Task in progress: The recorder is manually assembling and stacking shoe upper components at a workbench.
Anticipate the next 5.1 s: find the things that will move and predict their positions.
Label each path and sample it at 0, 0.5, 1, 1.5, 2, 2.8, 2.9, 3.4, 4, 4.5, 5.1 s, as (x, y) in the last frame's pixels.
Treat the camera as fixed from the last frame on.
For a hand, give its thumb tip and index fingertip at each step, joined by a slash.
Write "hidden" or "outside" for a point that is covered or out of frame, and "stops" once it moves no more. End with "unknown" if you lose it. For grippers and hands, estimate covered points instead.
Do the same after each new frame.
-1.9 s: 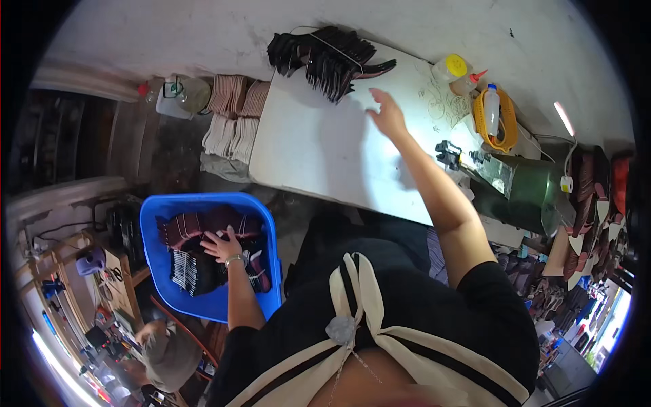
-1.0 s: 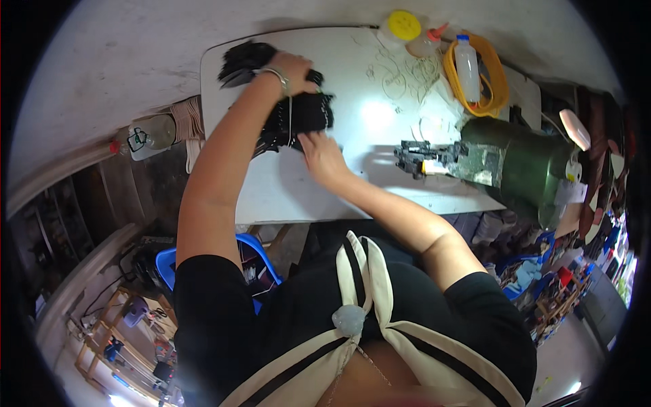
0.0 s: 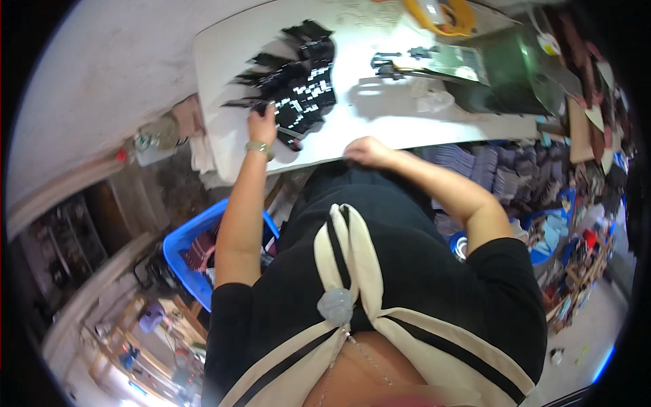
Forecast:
bundle of black-edged insoles: (293, 86) (286, 78) (287, 87) (322, 111) (334, 110) (373, 124) stops
pink insole with black edging: hidden hidden hidden hidden hidden (251, 113) (251, 100) (304, 100) (418, 85) (391, 94) (382, 76)
pink insole with black edging: hidden hidden hidden hidden hidden hidden (266, 146) (277, 137) (296, 121) stops
left hand: (273, 104)/(267, 108) (246, 78)/(237, 84) (245, 94)/(239, 94) (271, 122)/(268, 111) (269, 115)/(263, 106) (259, 111)/(257, 102) (269, 134)/(268, 123) (264, 97)/(289, 73) (328, 36)/(389, 53) (366, 74)/(374, 85) (391, 66)/(392, 53)
right hand: (346, 156)/(339, 155) (380, 106)/(383, 108) (303, 90)/(319, 64) (343, 133)/(347, 111) (320, 134)/(321, 124) (267, 144)/(265, 99) (276, 143)/(275, 95) (335, 155)/(350, 117) (423, 114)/(407, 104) (372, 133)/(374, 108) (398, 90)/(392, 101)

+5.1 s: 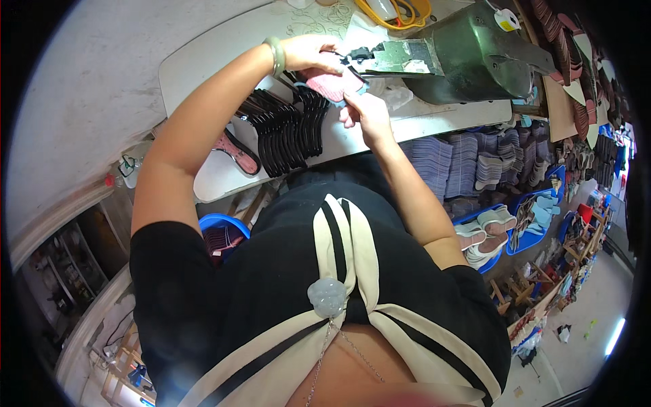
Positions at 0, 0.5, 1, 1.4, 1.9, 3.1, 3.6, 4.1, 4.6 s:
pink insole with black edging: (331, 83) (322, 69) (325, 74) (324, 73) (321, 83) (297, 107) (259, 50) (279, 32) (279, 32)
pink insole with black edging: (234, 150) (234, 150) (234, 150) (234, 150) (234, 150) (234, 150) (214, 146) (198, 152) (239, 169)
left hand: (338, 71)/(341, 58) (330, 57)/(331, 51) (332, 60)/(329, 57) (330, 58)/(321, 53) (328, 59)/(314, 49) (275, 92)/(262, 96) (232, 138)/(217, 148) (232, 151)/(224, 143) (248, 169)/(250, 157)
right hand: (347, 96)/(344, 107) (343, 72)/(338, 80) (349, 72)/(350, 83) (349, 84)/(347, 92) (339, 100)/(327, 96) (302, 98)/(302, 96) (242, 49)/(242, 43) (245, 174)/(243, 121) (263, 184)/(249, 147)

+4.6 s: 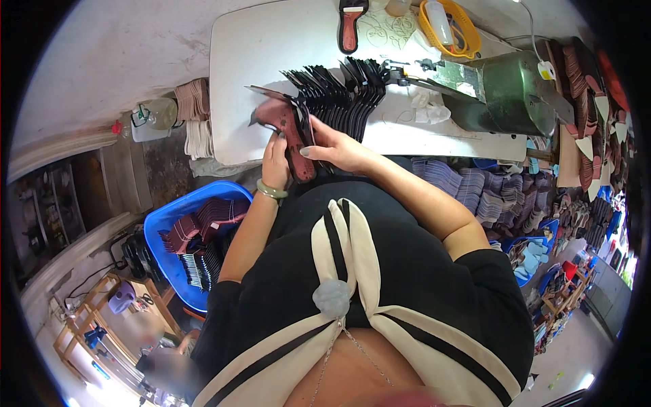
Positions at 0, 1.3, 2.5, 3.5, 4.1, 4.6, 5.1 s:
pink insole with black edging: (295, 127) (378, 97) (383, 77) (388, 88) (370, 96) (326, 56) (310, 19)
pink insole with black edging: (273, 118) (290, 96) (290, 96) (290, 96) (290, 96) (276, 112) (266, 114)
left hand: (288, 139)/(292, 128) (364, 70)/(376, 90) (400, 64)/(397, 58) (396, 64)/(377, 53) (372, 68)/(363, 64) (256, 85)/(257, 87) (289, 130)/(285, 127)
right hand: (306, 153)/(299, 115) (387, 127)/(379, 115) (413, 75)/(407, 79) (403, 99)/(398, 100) (400, 89)/(387, 85) (335, 70)/(341, 65) (296, 112)/(295, 113)

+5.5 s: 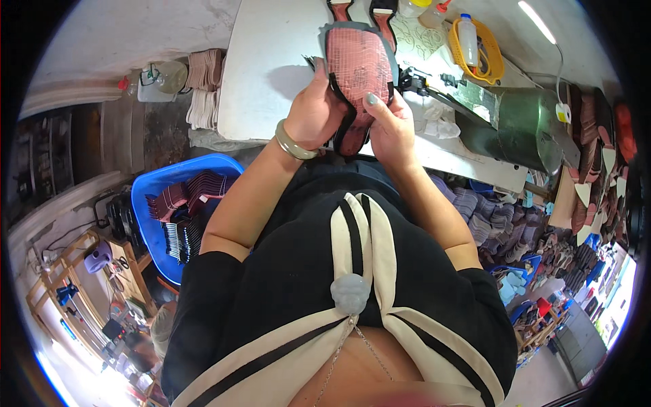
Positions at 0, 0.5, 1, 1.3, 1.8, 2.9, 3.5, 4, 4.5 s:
pink insole with black edging: (358, 81) (406, 94) (413, 109) (421, 85) (418, 72) (408, 88) (421, 96) (391, 86) (352, 13)
left hand: (313, 62)/(354, 63) (390, 69)/(382, 81) (410, 88)/(412, 87) (422, 82)/(425, 66) (421, 71)/(427, 65) (419, 73)/(406, 58) (418, 73)/(396, 61) (386, 67)/(374, 58) (309, 99)/(299, 90)
right hand: (369, 95)/(362, 80) (422, 107)/(422, 98) (425, 121)/(409, 123) (419, 98)/(408, 104) (424, 84)/(415, 89) (428, 89)/(426, 98) (422, 113)/(418, 110) (406, 87)/(402, 77) (353, 24)/(366, 7)

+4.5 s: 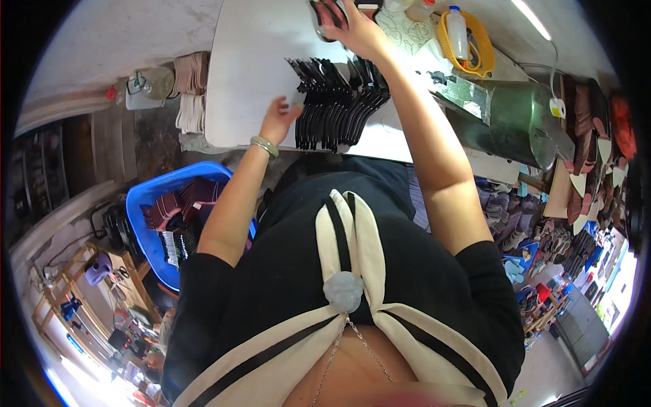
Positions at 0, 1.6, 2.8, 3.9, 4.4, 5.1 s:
pink insole with black edging: (330, 16) (313, 4) stops
pink insole with black edging: hidden (314, 57) (365, 94) (337, 93) (350, 91) (379, 74)
left hand: (292, 104)/(282, 95) (276, 111)/(267, 96) (350, 84)/(372, 81) (334, 117)/(344, 88) (332, 109)/(339, 89) (362, 70)/(369, 65)
right hand: (331, 26)/(344, 8) (329, 123)/(339, 90) (343, 147)/(350, 120) (383, 123)/(383, 111) (411, 106)/(398, 98) (413, 100)/(422, 92)

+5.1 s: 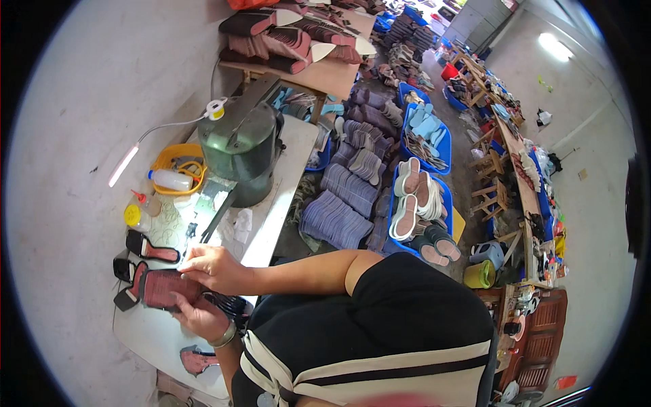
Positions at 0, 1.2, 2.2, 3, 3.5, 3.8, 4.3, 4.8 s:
pink insole with black edging: (173, 290) (195, 252) (184, 252) (196, 263) (198, 256) (160, 289) (146, 302) (146, 302)
pink insole with black edging: hidden hidden hidden (229, 325) (229, 325) (229, 325) (225, 328) (197, 324)
left hand: (171, 297)/(172, 286) (200, 245)/(191, 237) (187, 238)/(186, 236) (188, 242)/(177, 242) (184, 247)/(176, 257) (174, 333)/(173, 337) (219, 331)/(210, 336) (201, 335)/(204, 329)
right hand: (189, 276)/(183, 269) (212, 257)/(217, 267) (201, 245)/(207, 256) (215, 281)/(216, 282) (221, 258)/(218, 260) (194, 291)/(184, 284) (218, 312)/(214, 304) (207, 322)/(209, 320)

